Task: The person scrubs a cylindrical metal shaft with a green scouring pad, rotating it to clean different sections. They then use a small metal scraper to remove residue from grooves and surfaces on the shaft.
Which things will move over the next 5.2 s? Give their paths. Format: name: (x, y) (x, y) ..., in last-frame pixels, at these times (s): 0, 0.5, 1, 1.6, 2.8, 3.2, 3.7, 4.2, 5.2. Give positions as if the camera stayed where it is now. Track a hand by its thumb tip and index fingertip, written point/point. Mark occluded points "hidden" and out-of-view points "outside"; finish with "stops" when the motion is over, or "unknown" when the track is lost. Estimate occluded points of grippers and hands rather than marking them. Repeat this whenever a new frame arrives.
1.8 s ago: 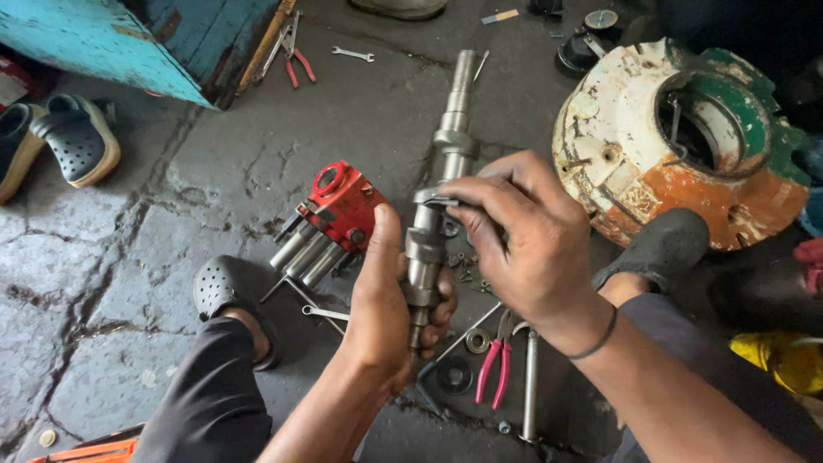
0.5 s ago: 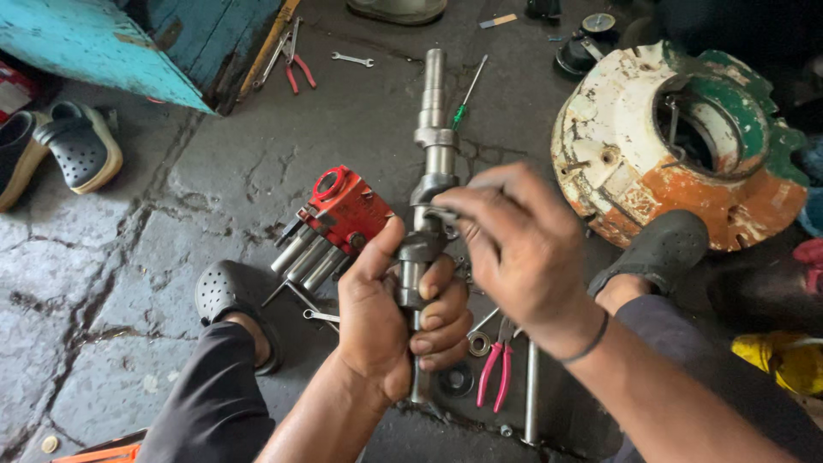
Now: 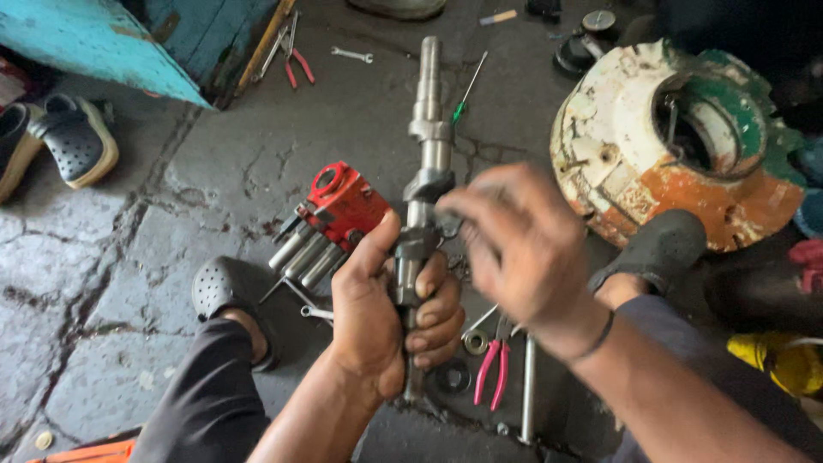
steel crankshaft: (422, 216) (417, 218) (422, 211) (421, 206) (405, 212) (430, 212) (432, 212) (417, 209) (425, 211)
small dark folded abrasive scraper: (450, 219) (429, 241) (442, 239) (451, 227) (474, 210) (466, 228) (476, 215) (458, 218) (457, 212)
left hand: (383, 215)/(412, 290) (380, 215)/(412, 288) (385, 213)/(417, 286) (392, 215)/(422, 288) (359, 205)/(391, 285) (366, 220)/(406, 310) (390, 227)/(425, 280) (371, 226)/(415, 277) (387, 226)/(422, 285)
right hand: (459, 220)/(436, 197) (455, 233)/(440, 209) (459, 230)/(440, 210) (456, 226)/(446, 208) (468, 220)/(464, 196) (473, 223)/(468, 214) (466, 229)/(471, 213) (452, 228)/(458, 202) (463, 223)/(468, 203)

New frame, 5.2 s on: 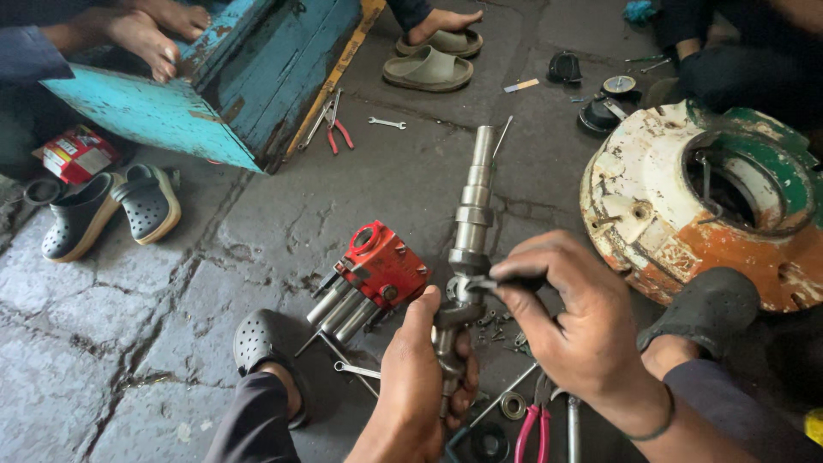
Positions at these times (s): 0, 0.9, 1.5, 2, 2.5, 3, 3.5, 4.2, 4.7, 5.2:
steel crankshaft: (463, 277) (457, 280) (462, 273) (445, 270) (448, 271) (462, 269) (458, 265) (462, 274) (466, 265) (449, 282)
small dark folded abrasive scraper: (495, 282) (488, 294) (486, 300) (528, 257) (476, 308) (493, 294) (482, 303) (469, 315) (497, 284) (531, 256)
right hand: (501, 291)/(506, 274) (488, 290)/(491, 270) (487, 294)/(490, 274) (528, 264)/(533, 244) (479, 316)/(471, 287) (490, 318)/(484, 295) (488, 307)/(479, 280) (491, 311)/(479, 286) (493, 315)/(483, 292) (524, 275)/(525, 254)

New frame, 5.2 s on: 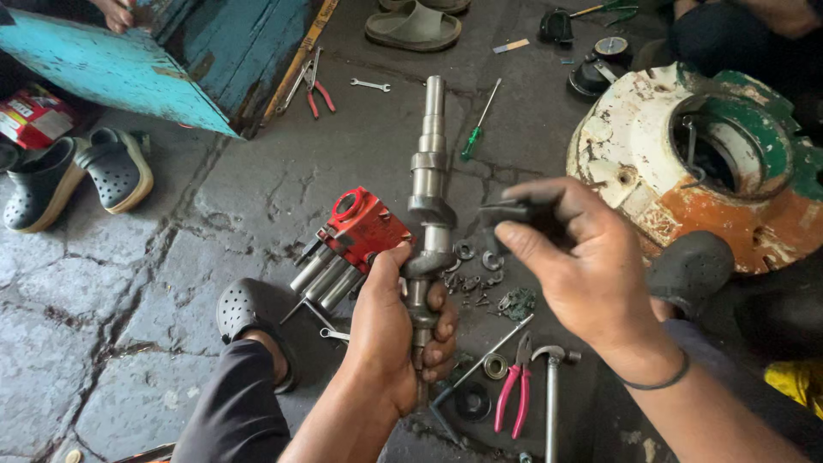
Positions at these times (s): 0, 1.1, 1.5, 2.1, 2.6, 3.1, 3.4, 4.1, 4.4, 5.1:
steel crankshaft: (431, 242) (440, 255) (442, 245) (430, 237) (437, 229) (459, 221) (460, 223) (464, 235) (458, 229) (454, 232)
small dark folded abrasive scraper: (514, 212) (490, 238) (483, 261) (477, 261) (489, 261) (505, 249) (486, 249) (484, 267) (487, 240) (484, 240)
left hand: (401, 246)/(429, 301) (412, 254)/(438, 313) (409, 254)/(440, 310) (403, 252)/(431, 313) (404, 246)/(437, 310) (402, 245)/(440, 301) (401, 247)/(439, 296) (407, 251)/(447, 287) (406, 250)/(441, 297) (404, 250)/(438, 294)
right hand: (507, 232)/(508, 211) (496, 242)/(484, 227) (488, 255)/(478, 241) (497, 249)/(476, 231) (499, 255)/(489, 239) (482, 253)/(505, 241) (470, 249)/(489, 238) stops

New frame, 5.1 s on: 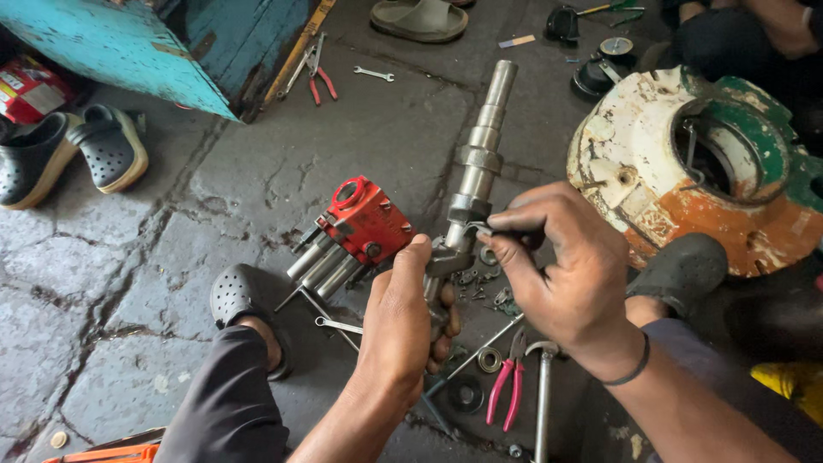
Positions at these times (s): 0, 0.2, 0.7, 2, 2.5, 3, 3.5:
steel crankshaft: (464, 221) (466, 223) (460, 218) (384, 202) (467, 203) (487, 234) (502, 242)
green scouring rag: (505, 301) (505, 301) (505, 301) (452, 293) (456, 222) (502, 261) (476, 238)
left hand: (413, 238)/(445, 284) (415, 237)/(446, 290) (410, 234)/(445, 293) (331, 226)/(382, 284) (416, 245)/(428, 280) (413, 236)/(474, 327) (446, 245)/(463, 304)
right hand: (481, 239)/(497, 226) (482, 246)/(495, 233) (481, 241)/(498, 228) (478, 294)/(474, 288) (458, 232)/(445, 232) (500, 264)/(453, 249) (462, 240)/(460, 248)

